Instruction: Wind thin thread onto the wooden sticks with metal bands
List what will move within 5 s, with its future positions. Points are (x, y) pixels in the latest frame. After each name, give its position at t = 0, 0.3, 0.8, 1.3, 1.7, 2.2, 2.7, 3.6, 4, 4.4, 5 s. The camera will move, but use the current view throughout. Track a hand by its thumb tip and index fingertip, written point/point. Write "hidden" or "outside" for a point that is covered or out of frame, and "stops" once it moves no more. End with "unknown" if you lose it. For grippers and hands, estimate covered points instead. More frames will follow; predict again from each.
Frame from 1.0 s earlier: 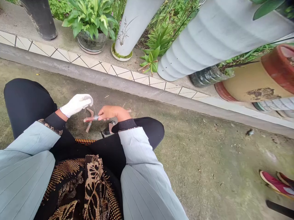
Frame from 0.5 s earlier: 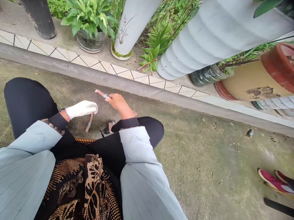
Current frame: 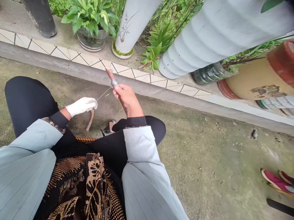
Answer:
wooden stick with silver band: (115, 86) (107, 103) (111, 86) (101, 115) (117, 84) (99, 118) (114, 87) (100, 117) (98, 114) (98, 108) (102, 111)
curved wooden stick: (91, 119) (91, 119) (91, 119) (91, 119) (91, 119) (91, 119) (90, 116) (97, 120) stops
thin thread: (104, 94) (99, 101) (102, 94) (97, 108) (106, 95) (96, 109) (104, 96) (96, 108) (95, 105) (96, 104) (99, 109)
left hand: (97, 105)/(96, 109) (95, 104)/(94, 108) (97, 106)/(95, 109) (94, 103)/(93, 107) (98, 108)/(96, 112) (94, 102)/(93, 105) (98, 108)/(96, 112) (93, 100)/(92, 104) (91, 97)/(92, 100) (96, 103)/(94, 105) (96, 107)/(95, 109)
right hand: (112, 86)/(111, 92) (107, 106)/(109, 108) (109, 88)/(110, 93) (103, 118)/(106, 118) (113, 85)/(113, 91) (101, 121)/(106, 120) (112, 86)/(113, 92) (104, 119)/(107, 120) (99, 117)/(107, 118) (99, 112)/(107, 112) (102, 113)/(107, 114)

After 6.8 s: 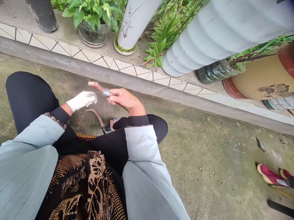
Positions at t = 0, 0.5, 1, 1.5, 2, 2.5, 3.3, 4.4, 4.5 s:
wooden stick with silver band: (107, 94) (105, 103) (110, 88) (102, 114) (117, 85) (102, 115) (106, 111) (118, 79) (117, 79)
thin thread: (100, 95) (100, 102) (103, 94) (99, 108) (107, 95) (97, 105) (99, 104) (106, 85) (106, 89)
left hand: (97, 98)/(95, 102) (97, 104)/(96, 107) (99, 102)/(98, 107) (97, 104)/(95, 107) (99, 104)/(97, 109) (94, 95)/(93, 99) (92, 97)/(92, 101) (98, 99)/(98, 104) (99, 102)/(98, 106)
right hand: (106, 101)/(107, 102) (107, 106)/(108, 108) (110, 91)/(110, 94) (106, 116)/(108, 118) (117, 89)/(117, 92) (107, 118)/(108, 119) (110, 115)/(113, 116) (115, 83)/(114, 87) (115, 81)/(115, 84)

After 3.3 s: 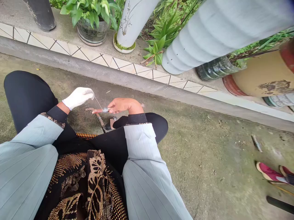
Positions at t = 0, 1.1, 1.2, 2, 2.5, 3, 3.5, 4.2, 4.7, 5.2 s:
wooden stick with silver band: (106, 110) (118, 77) (116, 77) (105, 63) (108, 81) (115, 56) (101, 90) (107, 88) (116, 61) (103, 93)
thin thread: (98, 103) (105, 84) (105, 88) (100, 73) (101, 84) (105, 66) (97, 84) (101, 84) (105, 68) (98, 86)
left hand: (92, 96)/(92, 100) (98, 98)/(98, 103) (99, 101)/(98, 104) (97, 81)/(95, 86) (94, 86)/(92, 90) (99, 78)/(98, 85) (95, 77)/(94, 82) (96, 81)/(94, 86) (98, 78)/(98, 84) (95, 81)/(94, 83)
right hand: (110, 114)/(113, 115) (115, 81)/(114, 85) (115, 79)/(115, 83) (109, 67)/(108, 74) (110, 84)/(111, 87) (113, 62)/(113, 68) (106, 89)/(106, 92) (111, 91)/(112, 93) (115, 67)/(115, 70) (109, 94)/(109, 96)

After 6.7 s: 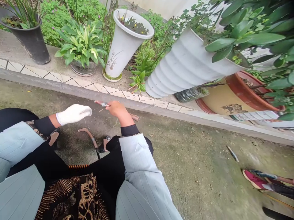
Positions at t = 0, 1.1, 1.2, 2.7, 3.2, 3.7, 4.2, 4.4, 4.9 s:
wooden stick with silver band: (105, 105) (98, 119) (93, 126) (101, 116) (106, 96) (94, 125) (102, 105) (99, 123) (106, 97)
curved wooden stick: (90, 134) (90, 134) (90, 134) (90, 134) (90, 134) (90, 134) (89, 130) (89, 130) (87, 128)
thin thread: (97, 109) (91, 115) (88, 117) (95, 113) (97, 103) (90, 119) (96, 110) (93, 118) (97, 104)
left hand: (89, 113)/(89, 115) (85, 109)/(85, 111) (86, 108)/(86, 110) (89, 112)/(88, 115) (92, 113)/(91, 117) stops
right hand: (106, 109)/(107, 110) (102, 122)/(103, 124) (99, 128)/(97, 129) (105, 118)/(106, 120) (105, 102)/(105, 104) (99, 127)/(101, 128) (105, 109)/(106, 111) (102, 125)/(104, 127) (106, 102)/(107, 104)

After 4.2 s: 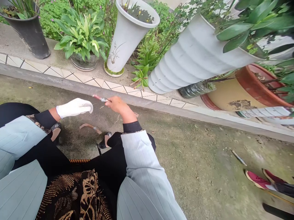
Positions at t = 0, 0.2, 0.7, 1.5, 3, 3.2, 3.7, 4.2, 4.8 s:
wooden stick with silver band: (104, 100) (100, 119) (107, 92) (104, 92) (96, 118) (103, 96) (96, 121) (103, 91) (109, 89)
curved wooden stick: (90, 126) (91, 125) (88, 124) (92, 119) (80, 122) stops
thin thread: (97, 106) (95, 114) (98, 100) (96, 98) (93, 113) (95, 99) (92, 113) (96, 98) (99, 97)
right hand: (106, 105)/(107, 107) (104, 121)/(105, 122) (107, 97)/(108, 100) (104, 97)/(106, 99) (100, 121)/(103, 122) (104, 103)/(104, 106) (102, 122)/(104, 124) (102, 98)/(104, 101) (107, 93)/(108, 97)

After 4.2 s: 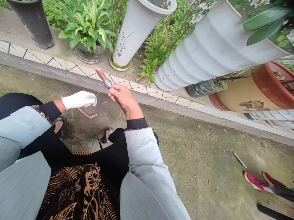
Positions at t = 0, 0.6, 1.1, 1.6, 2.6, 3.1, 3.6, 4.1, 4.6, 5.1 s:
wooden stick with silver band: (108, 84) (115, 82) (105, 95) (118, 81) (109, 91) (93, 111) (103, 103) (113, 88) (92, 117) (103, 105)
thin thread: (100, 91) (103, 90) (100, 103) (105, 94) (101, 98) (93, 104) (97, 107) (102, 99) (90, 108) (98, 105)
left hand: (96, 102)/(94, 106) (97, 101)/(96, 107) (95, 109)/(92, 113) (96, 107)/(94, 111) (95, 107)/(92, 111) (91, 99)/(91, 102) unknown
right hand: (106, 92)/(108, 96) (112, 86)/(113, 91) (107, 100)/(108, 103) (113, 86)/(113, 90) (111, 96)/(112, 99) (99, 115)/(101, 116) (104, 108)/(105, 109) (114, 92)/(115, 96) (99, 117)/(100, 119) (105, 109)/(107, 111)

